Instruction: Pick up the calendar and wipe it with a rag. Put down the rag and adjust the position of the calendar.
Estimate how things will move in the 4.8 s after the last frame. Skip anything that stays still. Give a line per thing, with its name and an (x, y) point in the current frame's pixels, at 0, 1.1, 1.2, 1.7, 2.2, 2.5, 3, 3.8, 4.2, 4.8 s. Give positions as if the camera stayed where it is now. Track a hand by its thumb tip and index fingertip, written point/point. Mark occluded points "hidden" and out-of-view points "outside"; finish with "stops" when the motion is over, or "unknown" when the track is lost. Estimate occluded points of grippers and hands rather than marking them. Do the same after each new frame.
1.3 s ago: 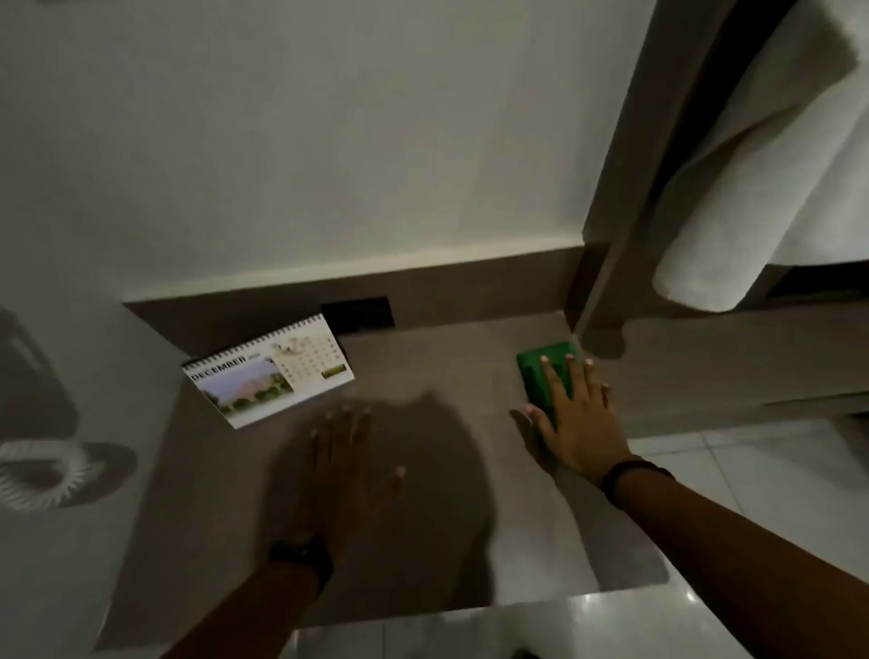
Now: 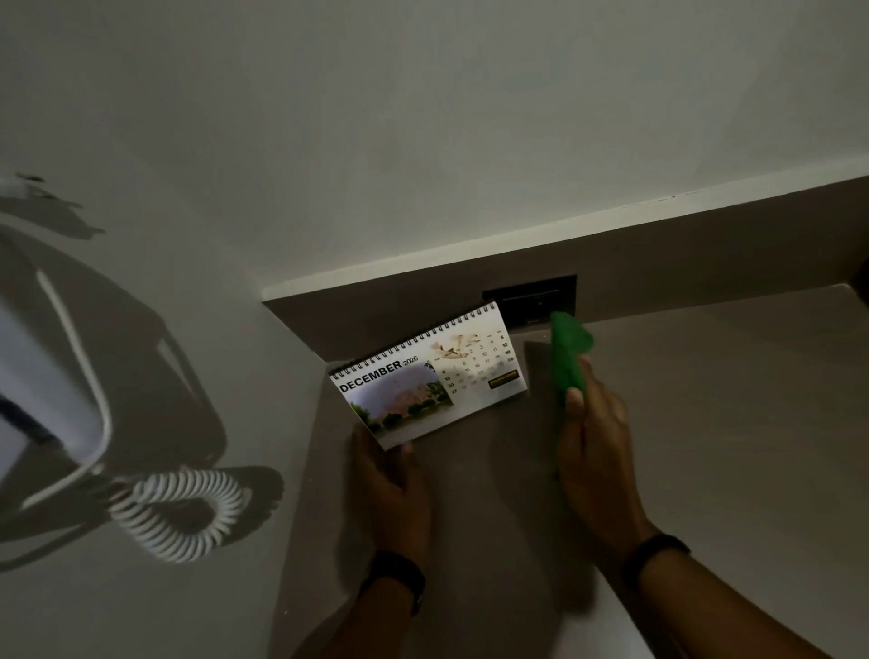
green rag: (570, 364) (494, 354) (495, 353) (509, 352) (508, 348) (511, 348) (493, 368) (486, 370) (519, 412) outside
white spiral-bound desk calendar: (429, 376) (462, 378) (462, 378) (471, 378) (468, 378) (466, 377) (465, 380) (455, 377) (458, 382) (444, 384)
left hand: (410, 446)/(363, 423) (431, 393)/(409, 346) (429, 402)/(410, 357) (454, 405)/(418, 349) (441, 413)/(418, 354) (432, 424)/(417, 360) (451, 409)/(420, 373) (427, 413)/(420, 360) (423, 419)/(420, 360) (656, 514)/(600, 447)
right hand: (579, 395)/(582, 360) (467, 386)/(487, 346) (463, 381)/(485, 344) (458, 370)/(497, 330) (452, 370)/(491, 326) (452, 369)/(499, 323) (425, 394)/(465, 344) (428, 400)/(458, 348) (499, 418)/(497, 378) (779, 413)/(793, 366)

